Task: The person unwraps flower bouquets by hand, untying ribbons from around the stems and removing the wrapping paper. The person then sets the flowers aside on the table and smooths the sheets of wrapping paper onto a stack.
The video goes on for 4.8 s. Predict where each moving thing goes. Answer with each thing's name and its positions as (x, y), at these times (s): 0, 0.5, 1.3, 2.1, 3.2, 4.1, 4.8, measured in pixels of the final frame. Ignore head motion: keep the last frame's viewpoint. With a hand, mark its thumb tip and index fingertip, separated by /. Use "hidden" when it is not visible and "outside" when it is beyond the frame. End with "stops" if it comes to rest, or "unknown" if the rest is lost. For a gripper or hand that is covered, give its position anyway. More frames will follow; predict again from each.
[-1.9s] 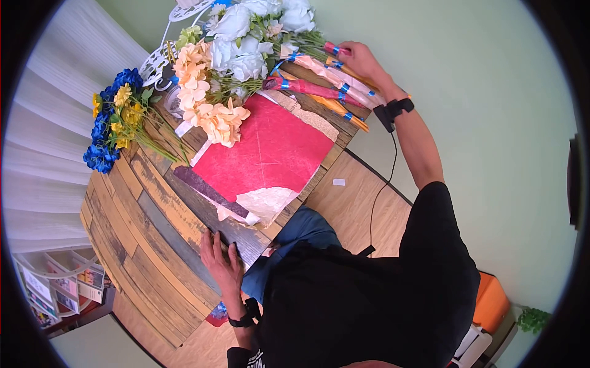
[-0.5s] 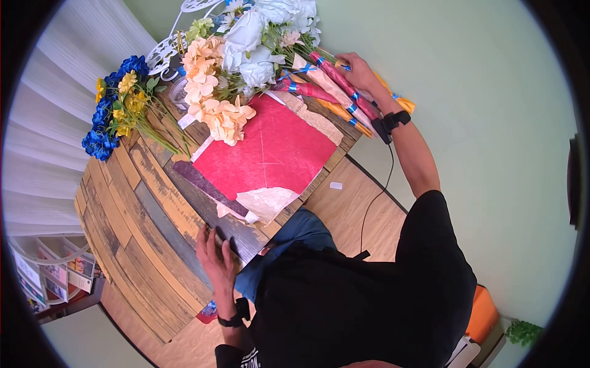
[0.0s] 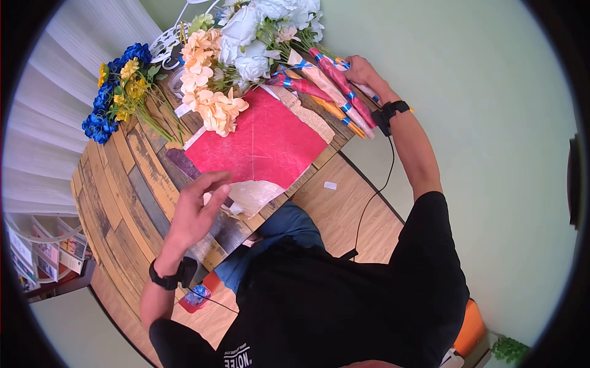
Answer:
white-wrapped bouquet of blue and pink flowers: (339, 64) (334, 58) (333, 42) (344, 18) (350, 16) (189, 197) (176, 215)
yellow-wrapped bouquet of blue and cream roses: (339, 61) (338, 56) (342, 40) (352, 17) (365, 27) (215, 195) (198, 213)
cream-wrapped bouquet of pale blue roses: (299, 62) (299, 62) (299, 62) (299, 62) (299, 62) (299, 62) (306, 51)
blue ribbon: hidden (334, 59) (335, 44) (350, 24) (355, 26) (191, 203) hidden
left hand: (225, 187)/(225, 174) (255, 161)/(258, 157) (259, 161)/(263, 155) (259, 162)/(263, 155) (263, 153)/(268, 144) (205, 182)/(186, 162) (187, 200)/(171, 187)
right hand: (342, 73)/(345, 67) (337, 67)/(345, 61) (338, 55)/(346, 48) (348, 31)/(356, 21) (352, 35)/(363, 27) (228, 213)/(225, 183) (314, 66)/(318, 57)

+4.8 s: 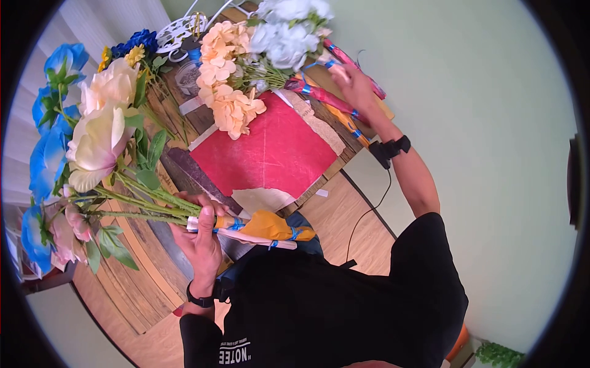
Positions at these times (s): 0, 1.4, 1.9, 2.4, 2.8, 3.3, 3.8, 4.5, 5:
white-wrapped bouquet of blue and pink flowers: (194, 224) (206, 220) (207, 222) (191, 228) (172, 238) (153, 250) (146, 293) (144, 291) (145, 262)
yellow-wrapped bouquet of blue and cream roses: (219, 222) (231, 219) (230, 223) (213, 227) (197, 230) (179, 235) (161, 206) (359, 52) (342, 65)
blue ribbon: hidden hidden hidden (198, 231) (185, 241) (171, 254) (161, 294) (160, 292) (160, 263)
blue ribbon: (275, 244) (278, 254) (271, 261) (253, 270) (244, 275) (235, 281) (220, 307) (214, 307) (215, 293)
left hand: (207, 207)/(187, 191) (221, 204)/(207, 193) (220, 206)/(207, 199) (201, 212)/(188, 205) (180, 219)/(166, 214) (149, 238)/(142, 226) (138, 280)/(128, 269) (138, 279)/(126, 267) (142, 249)/(133, 239)
right hand: (333, 76)/(337, 68) (336, 72)/(339, 65) (323, 72)/(328, 67) (326, 81)/(340, 60) (218, 256)/(219, 241) (195, 252)/(206, 250) (175, 227)/(186, 223) (363, 68)/(366, 67) (358, 78)/(365, 71)

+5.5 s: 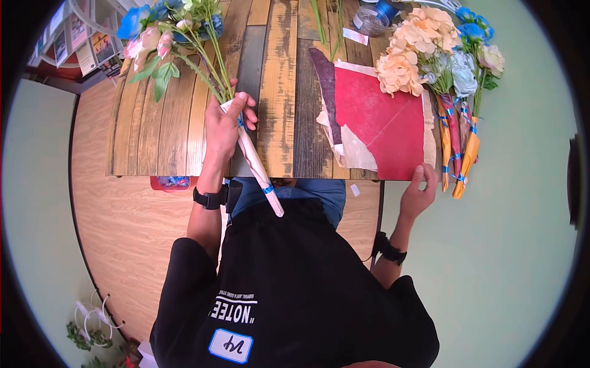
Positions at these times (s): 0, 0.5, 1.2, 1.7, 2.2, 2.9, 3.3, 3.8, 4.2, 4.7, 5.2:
white-wrapped bouquet of blue and pink flowers: (228, 106) (251, 109) (253, 108) (243, 118) (235, 115) (217, 108) (214, 104) (217, 104) (216, 103) (217, 102) (208, 102)
blue ribbon: (240, 121) (261, 126) (258, 123) (251, 133) (244, 128) (217, 128) (213, 125) (213, 125) (209, 124) (213, 123) (214, 119)
blue ribbon: (268, 190) (286, 194) (282, 195) (279, 200) (267, 203) (246, 202) (238, 199) (239, 199) (238, 197) (237, 195) (229, 194)
left hand: (245, 93)/(237, 80) (258, 95)/(262, 92) (241, 92)/(263, 92) (272, 155)/(264, 135) (257, 148)/(252, 130) (244, 139)/(244, 148) (240, 136)/(241, 144) (241, 138)/(241, 141) (239, 138)/(240, 140) (239, 135)/(240, 131) (232, 132)/(231, 141)
right hand: (421, 167)/(423, 164) (295, 151)/(299, 144) (258, 128)/(260, 126) (255, 122)/(260, 129) (266, 98)/(270, 104) (229, 131)/(228, 112) (224, 128)/(226, 121) (219, 128)/(225, 121) (214, 127)/(220, 118) (217, 127)/(221, 121) (230, 104)/(231, 103)

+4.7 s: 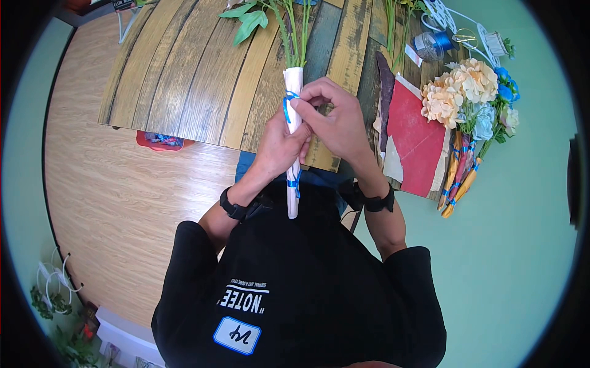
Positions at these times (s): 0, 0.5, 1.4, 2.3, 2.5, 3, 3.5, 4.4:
blue ribbon: (291, 97) (295, 94) (289, 88) (290, 92) (288, 88) (293, 88) (298, 93) (391, 59)
left hand: (313, 120)/(310, 114) (309, 115)/(303, 123) (310, 117)/(300, 102) (311, 120)/(301, 102) (312, 118)/(301, 100) (310, 121)/(302, 106) (310, 118)/(296, 96) (306, 115)/(297, 108)
right hand: (297, 104)/(302, 98) (326, 87)/(321, 84) (297, 105)/(303, 85) (294, 100)/(301, 89) (296, 100)/(301, 94) (290, 104)/(299, 93) (309, 98)/(309, 95) (465, 36)/(455, 28)

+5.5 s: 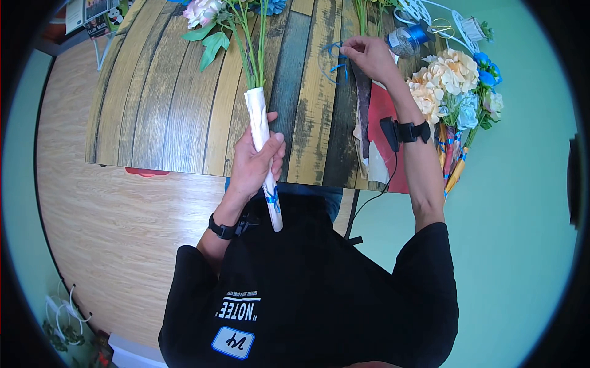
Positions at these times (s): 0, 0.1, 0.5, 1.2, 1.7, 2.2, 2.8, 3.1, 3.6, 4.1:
white-wrapped bouquet of blue and pink flowers: (255, 94) (255, 94) (260, 94) (278, 100) (276, 99) (283, 89) (291, 88) (292, 85) (296, 86) (297, 82)
blue ribbon: (272, 199) (272, 198) (279, 198) (297, 201) (309, 204) (304, 202) (309, 205) (314, 202) (313, 198) (323, 200)
left hand: (280, 135)/(276, 116) (280, 135)/(276, 116) (280, 130)/(286, 120) (299, 133)/(305, 130) (297, 132)/(302, 130) (301, 125)/(314, 122) (309, 124)/(317, 121) (312, 122)/(320, 119) (317, 123)/(321, 120) (312, 118)/(318, 114)
right hand: (342, 48)/(346, 46) (342, 48)/(347, 47) (343, 119)/(346, 107) (299, 193)/(298, 192) (331, 181)/(329, 180) (328, 193)/(327, 183) (317, 207)/(319, 203) (325, 199)/(328, 195) (319, 200)/(323, 194) (337, 198)/(337, 196)

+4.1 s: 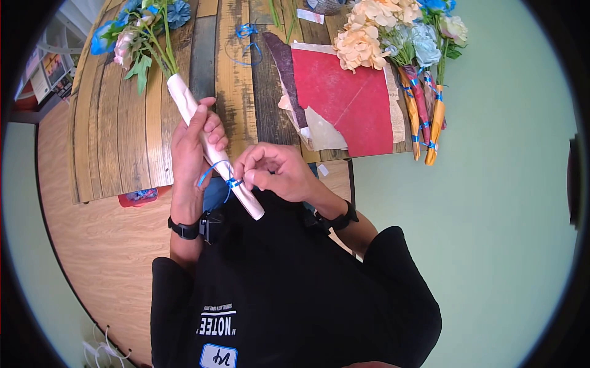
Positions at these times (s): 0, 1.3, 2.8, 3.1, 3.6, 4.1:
cream-wrapped bouquet of pale blue roses: (427, 77) (436, 65) hidden hidden hidden hidden
right hand: (248, 176)/(247, 174) (422, 60)/(427, 62) (338, 97)/(347, 85) (249, 182)/(243, 163) (238, 187)/(233, 178) (237, 183)/(236, 178)

